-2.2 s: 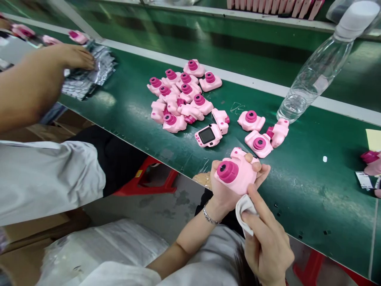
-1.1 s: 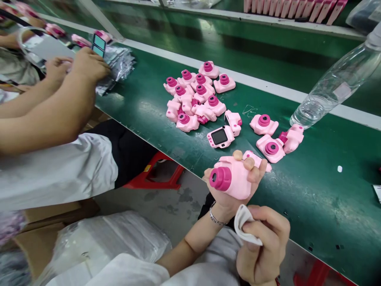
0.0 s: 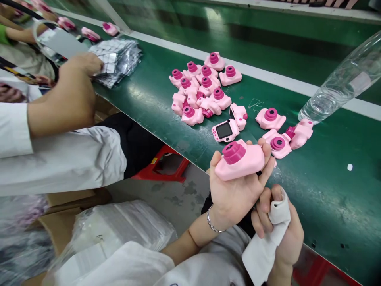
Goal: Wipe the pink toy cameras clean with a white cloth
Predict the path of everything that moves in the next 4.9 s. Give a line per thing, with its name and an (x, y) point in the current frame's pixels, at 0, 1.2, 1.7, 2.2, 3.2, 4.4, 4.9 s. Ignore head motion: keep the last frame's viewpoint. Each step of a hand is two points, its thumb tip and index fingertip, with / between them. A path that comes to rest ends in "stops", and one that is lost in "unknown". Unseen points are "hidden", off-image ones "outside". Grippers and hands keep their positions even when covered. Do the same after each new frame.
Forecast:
pink toy camera: (240, 160) (258, 163) (262, 161) (264, 161) (254, 184) (273, 183) (286, 196)
white cloth: (268, 237) (289, 207) (313, 236) (245, 176) (319, 199) (309, 198) (321, 218)
left hand: (219, 146)/(246, 144) (223, 148)/(266, 148) (235, 141)/(272, 143) (244, 151)/(269, 156) (244, 183)/(273, 171) (274, 203)/(297, 154) (288, 220)/(312, 163)
right hand: (283, 193)/(277, 208) (279, 208)/(283, 199) (331, 233)/(318, 235) (260, 180)/(251, 175) (349, 185)/(329, 184) (311, 190)/(300, 185) (345, 207)/(323, 208)

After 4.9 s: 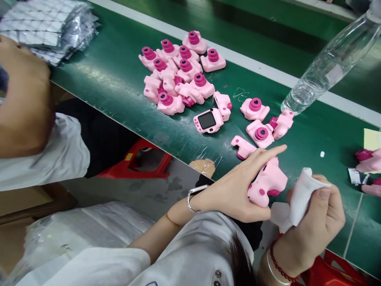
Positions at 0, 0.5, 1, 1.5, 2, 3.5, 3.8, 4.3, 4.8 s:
pink toy camera: (267, 182) (266, 182) (262, 168) (254, 168) (269, 168) (268, 190) (265, 188) (265, 188) (269, 189)
white cloth: (298, 199) (296, 197) (250, 185) (293, 196) (279, 200) (304, 171) (289, 179) (296, 176) (295, 174)
left hand: (269, 204)/(292, 149) (271, 207)/(290, 153) (266, 145)/(275, 147) (256, 144)/(275, 148) (280, 188)/(269, 150) (274, 207)/(276, 165) (273, 206)/(276, 164) (276, 211)/(274, 166) (276, 209)/(274, 162)
right hand: (317, 187)/(300, 190) (308, 189)/(293, 184) (257, 193)/(248, 187) (291, 189)/(286, 188) (298, 185)/(290, 183) (302, 173)/(297, 175) (284, 181)/(279, 181) (298, 173)/(290, 176) (295, 174)/(286, 175)

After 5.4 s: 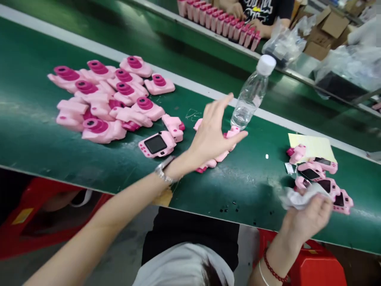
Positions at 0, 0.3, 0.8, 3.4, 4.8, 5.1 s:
pink toy camera: (233, 135) (233, 135) (233, 135) (233, 135) (248, 188) (249, 195)
white cloth: (304, 196) (280, 205) (268, 198) hidden (252, 169) (257, 174)
clear plastic bottle with white cap: (252, 94) (266, 102) (255, 141) (265, 117) (249, 99) (249, 99)
left hand: (243, 135)/(236, 99) (263, 125)/(268, 94) (256, 144)/(273, 150) (277, 120)/(275, 109) (252, 210)/(254, 180) (249, 204)/(251, 204)
right hand: (318, 188)/(311, 192) (302, 182)/(284, 180) (287, 179)/(276, 181) unknown

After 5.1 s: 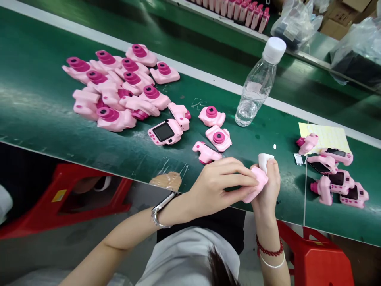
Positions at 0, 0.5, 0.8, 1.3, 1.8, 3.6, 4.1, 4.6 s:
pink toy camera: (255, 183) (250, 171) (232, 170) (222, 175) (226, 162) hidden (224, 154) (209, 167)
white cloth: (264, 161) (274, 170) (260, 189) (256, 176) (245, 182) (221, 168) (253, 168) (246, 181)
left hand: (255, 189)/(257, 189) (245, 188)/(232, 155) (220, 159)/(241, 145) (203, 157)/(239, 146) (193, 135)/(227, 141) unknown
right hand: (271, 155)/(263, 163) (282, 172)/(274, 174) (278, 172)/(267, 177) (263, 156)/(259, 170) (244, 174)/(239, 176) (211, 161)/(214, 164) (260, 156)/(260, 159) (253, 174)/(247, 172)

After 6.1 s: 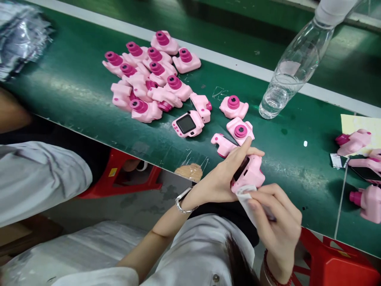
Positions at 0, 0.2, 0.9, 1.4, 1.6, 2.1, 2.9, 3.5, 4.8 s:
pink toy camera: (248, 174) (249, 182) (260, 168) (252, 175) (241, 170) (239, 171) (262, 170) (260, 172) (287, 174)
white cloth: (249, 200) (285, 210) (247, 174) (260, 181) (264, 184) (265, 200) (288, 178) (249, 174) (305, 175)
left hand: (255, 190)/(264, 147) (254, 194)/(265, 169) (257, 148)/(264, 158) (250, 150)/(260, 152) (242, 148)/(251, 150) (243, 147)/(250, 150) (270, 182)/(263, 150) (258, 181)/(262, 158) (255, 179)/(257, 147)
right hand: (249, 199)/(242, 198) (293, 197)/(283, 204) (246, 182)/(243, 178) unknown

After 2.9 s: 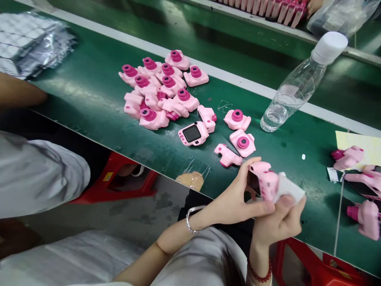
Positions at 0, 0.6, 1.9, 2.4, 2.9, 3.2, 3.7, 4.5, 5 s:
pink toy camera: (263, 181) (261, 183) (286, 186) (372, 221) (372, 221) (372, 221) (372, 221) hidden hidden
pink toy camera: (228, 156) (228, 156) (228, 156) (235, 166) (241, 181) (244, 187) (238, 181) (242, 179) (235, 173)
white cloth: (288, 190) (252, 184) (303, 187) (274, 181) (260, 184) (272, 182) (254, 167) (264, 190) (245, 200)
left hand: (272, 193)/(264, 162) (259, 191)/(263, 170) (256, 190)/(259, 159) (246, 181)/(240, 159) (242, 173)/(250, 166) (238, 161)/(256, 172) (234, 160)/(250, 164) (229, 154)/(254, 161) (213, 145)/(244, 158)
right hand: (279, 195)/(274, 180) (249, 188)/(243, 181) (309, 181)/(299, 189) (280, 179)/(271, 183) (265, 180)/(255, 179) (272, 178)/(269, 177) (256, 179)/(248, 172) (254, 190)/(248, 185) (247, 207)/(238, 202)

